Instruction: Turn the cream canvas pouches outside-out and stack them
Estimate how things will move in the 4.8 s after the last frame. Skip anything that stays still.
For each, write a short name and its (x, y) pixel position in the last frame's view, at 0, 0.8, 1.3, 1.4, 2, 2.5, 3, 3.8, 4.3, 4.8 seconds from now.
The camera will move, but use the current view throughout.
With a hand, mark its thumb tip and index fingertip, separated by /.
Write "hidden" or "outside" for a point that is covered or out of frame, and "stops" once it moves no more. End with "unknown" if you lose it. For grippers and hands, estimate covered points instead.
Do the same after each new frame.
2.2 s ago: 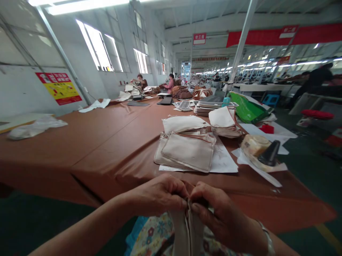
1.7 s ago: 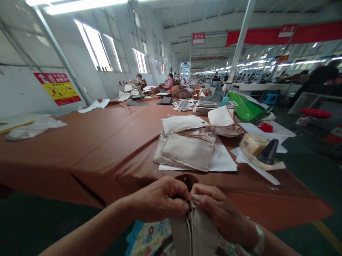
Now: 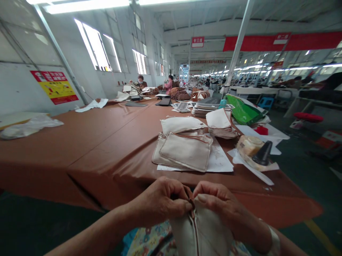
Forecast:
cream canvas pouch: (200, 231) (200, 237) (196, 240) (197, 241) (199, 250) (205, 249) (204, 253) (210, 248) (209, 249) (203, 254)
left hand: (191, 209)/(191, 215) (188, 214)/(191, 213) (197, 213)/(194, 220) (196, 213)/(194, 221) (204, 216)/(194, 224) (207, 223)/(199, 231) (202, 224)/(199, 233) (190, 213)/(195, 221) (194, 216)/(192, 222) (189, 221)/(188, 228)
right hand: (197, 201)/(198, 206) (195, 204)/(201, 216) (194, 207)/(197, 211) (195, 208)/(196, 211) (209, 223)/(201, 229) (219, 207)/(208, 210) (204, 224)/(216, 235) (209, 221)/(201, 221) (210, 222)/(201, 219) (206, 219)/(202, 224)

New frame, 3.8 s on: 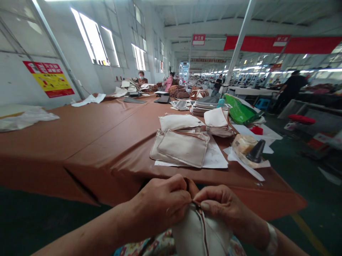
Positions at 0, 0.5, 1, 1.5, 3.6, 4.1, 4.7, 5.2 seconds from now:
cream canvas pouch: (201, 230) (200, 232) (195, 237) (193, 241) hidden hidden hidden hidden
cream canvas pouch: (183, 148) (183, 148) (183, 148) (183, 148) (185, 137) (189, 137) (172, 144) (170, 208)
left hand: (184, 201)/(189, 208) (188, 205)/(186, 210) (183, 208)/(182, 214) (194, 210)/(182, 221) (200, 135)/(200, 135) (189, 129)/(189, 132) (177, 123)/(177, 125) (174, 185)/(174, 191)
right hand: (202, 207)/(194, 209) (202, 208)/(195, 207) (199, 207)/(195, 212) (198, 213)/(196, 219) unknown

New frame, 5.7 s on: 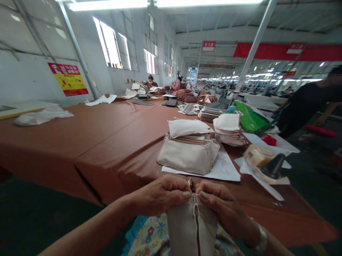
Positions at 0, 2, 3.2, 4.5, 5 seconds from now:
cream canvas pouch: (192, 226) (201, 230) (212, 246) (211, 252) (203, 200)
right hand: (200, 194)/(201, 204) (213, 206)/(209, 211) (227, 202)/(230, 227) (213, 215)/(210, 222) (208, 219)/(204, 215)

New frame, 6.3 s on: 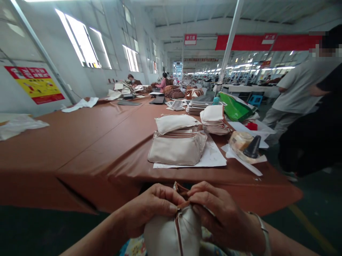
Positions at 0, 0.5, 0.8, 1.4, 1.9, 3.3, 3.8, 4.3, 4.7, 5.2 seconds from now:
cream canvas pouch: (174, 229) (181, 235) (184, 235) (189, 242) (188, 244) (175, 246) (178, 249) (179, 240) (180, 246) (185, 249)
left hand: (176, 213)/(185, 211) (178, 213)/(184, 209) (173, 211)/(186, 208) (181, 206)/(184, 206) (184, 221)/(191, 217) (183, 218)/(182, 219) (178, 216)/(182, 218) (178, 217)/(177, 222) (180, 213)/(181, 221) (180, 218)/(182, 232)
right hand: (201, 210)/(192, 208) (192, 213)/(185, 198) (189, 214)/(183, 196) (193, 216)/(185, 201) (194, 224)/(182, 210) (196, 216)/(186, 211) (189, 214)/(183, 221) (188, 199)/(191, 206) (191, 212)/(185, 216) (195, 218)/(190, 226)

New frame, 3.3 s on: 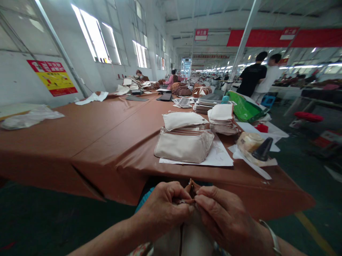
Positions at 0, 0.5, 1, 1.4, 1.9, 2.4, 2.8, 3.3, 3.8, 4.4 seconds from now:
cream canvas pouch: (184, 235) (187, 238) (188, 229) (188, 236) (193, 239) (190, 231) (195, 234) (195, 235) (192, 232) (193, 226)
left hand: (192, 210)/(190, 211) (186, 207)/(190, 210) (186, 209)/(185, 214) (188, 205)/(189, 213) (188, 210)/(190, 223) (184, 209)/(189, 217) (191, 210)/(189, 212) (198, 231)/(188, 209) (195, 204)/(187, 214) (192, 180)/(189, 205)
right hand: (205, 209)/(196, 203) (197, 207)/(191, 213) (198, 192)/(199, 200) (199, 205)/(193, 209) (203, 211)/(198, 218) (207, 187)/(205, 195) (195, 191)/(203, 210) (204, 210)/(209, 218) (197, 199)/(206, 214) (202, 205)/(205, 211)

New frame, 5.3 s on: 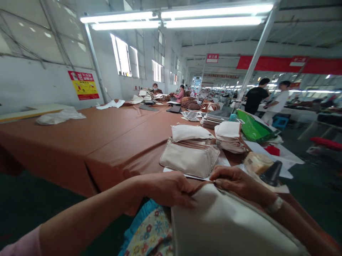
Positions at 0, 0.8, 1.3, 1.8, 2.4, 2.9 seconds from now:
cream canvas pouch: (227, 228) (189, 222) (192, 211) (193, 194) (196, 197) (196, 201)
left hand: (203, 216)/(192, 212) (176, 201)/(180, 202) (197, 202)/(192, 200) (198, 181)/(195, 186) (194, 181)/(190, 186) (197, 190)/(194, 196)
right hand: (220, 183)/(215, 181) (212, 204)/(210, 202) (203, 199)/(204, 202) (199, 178)/(199, 186) (196, 183)/(199, 187) (199, 187)/(198, 189)

